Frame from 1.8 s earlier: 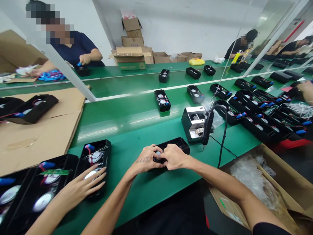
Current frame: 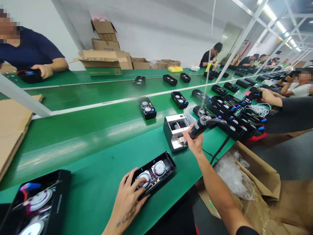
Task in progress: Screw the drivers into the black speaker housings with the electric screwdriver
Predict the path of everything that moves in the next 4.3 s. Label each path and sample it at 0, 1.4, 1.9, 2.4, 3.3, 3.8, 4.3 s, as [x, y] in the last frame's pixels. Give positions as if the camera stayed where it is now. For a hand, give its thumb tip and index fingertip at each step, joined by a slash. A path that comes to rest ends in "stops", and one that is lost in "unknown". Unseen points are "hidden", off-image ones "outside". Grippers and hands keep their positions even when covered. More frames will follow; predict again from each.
black corded electric screwdriver: hidden [209, 138] [199, 126] [197, 126] [197, 145] [183, 157] hidden

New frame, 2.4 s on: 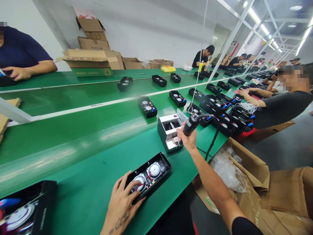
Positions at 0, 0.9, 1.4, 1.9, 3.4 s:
black corded electric screwdriver: [190, 126] [190, 145] [177, 158] hidden [186, 150]
right hand: [177, 128]/[182, 126] [175, 149]/[177, 140] [159, 165]/[163, 154] unknown

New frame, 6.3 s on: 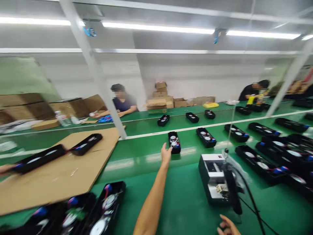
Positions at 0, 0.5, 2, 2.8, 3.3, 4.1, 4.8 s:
black speaker housing with two drivers: [174, 142] [183, 147] stops
black speaker housing with two drivers: [107, 209] [100, 223] [175, 215] [180, 220] [177, 214] [176, 216] [181, 224]
left hand: [174, 146]/[171, 143] outside/[107, 230] outside outside outside/[169, 234] outside/[168, 234] outside

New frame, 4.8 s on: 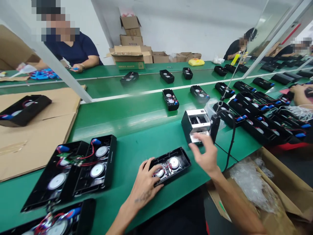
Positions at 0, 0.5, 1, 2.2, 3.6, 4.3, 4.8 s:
black speaker housing with two drivers: [166, 168] [167, 168] [171, 160] stops
black corded electric screwdriver: [214, 127] [222, 138] [217, 120] [202, 158] [228, 125] [236, 128] [251, 124]
left hand: [162, 183]/[160, 182] [163, 183]/[159, 183] [165, 171]/[164, 172] [165, 172]/[165, 173] [166, 170]/[164, 172] stops
right hand: [190, 147]/[192, 137] [213, 136]/[217, 135] [202, 125]/[207, 126] [180, 161]/[186, 157] [212, 120]/[219, 120] [218, 123]/[224, 121] [232, 118]/[233, 116]

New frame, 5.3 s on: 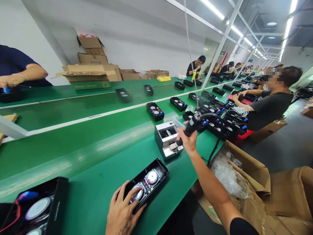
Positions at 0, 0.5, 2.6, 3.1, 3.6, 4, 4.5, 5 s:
black speaker housing with two drivers: [145, 185] [141, 186] [121, 151] [103, 130] stops
black speaker housing with two drivers: [38, 212] [38, 212] [38, 212] [38, 212] [81, 214] [112, 215] [127, 207] [131, 203]
black corded electric screwdriver: [190, 127] [180, 153] [179, 145] stops
left hand: [140, 199]/[138, 204] [142, 201]/[141, 204] [125, 167]/[124, 168] [115, 147]/[111, 141] unknown
right hand: [179, 128]/[184, 124] [168, 157]/[173, 149] [180, 162]/[187, 153] unknown

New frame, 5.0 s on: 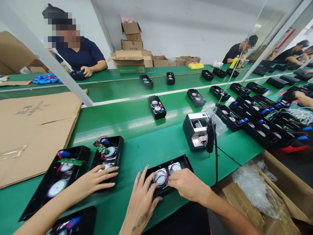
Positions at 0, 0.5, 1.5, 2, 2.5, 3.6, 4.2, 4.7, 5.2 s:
black speaker housing with two drivers: [167, 175] [168, 175] [169, 178] [171, 177] [172, 175] [184, 160] [171, 165] [171, 163] [182, 166]
black corded electric screwdriver: [210, 136] [210, 136] [210, 136] [210, 136] [210, 136] [215, 135] [192, 165] [185, 176] [228, 149]
left hand: [155, 192]/[157, 187] [155, 195]/[162, 187] [162, 181]/[156, 180] [163, 183]/[159, 182] [164, 192]/[161, 190] [169, 176]/[168, 178] [171, 178]/[172, 177] [167, 175]/[173, 170] [166, 178]/[166, 181]
right hand: [173, 184]/[171, 190] [174, 188]/[166, 192] [165, 179]/[159, 174] [165, 180]/[160, 175] [201, 151]/[210, 141] [201, 140]/[205, 137] [170, 170]/[175, 159] [164, 180]/[169, 172] [201, 143]/[199, 137]

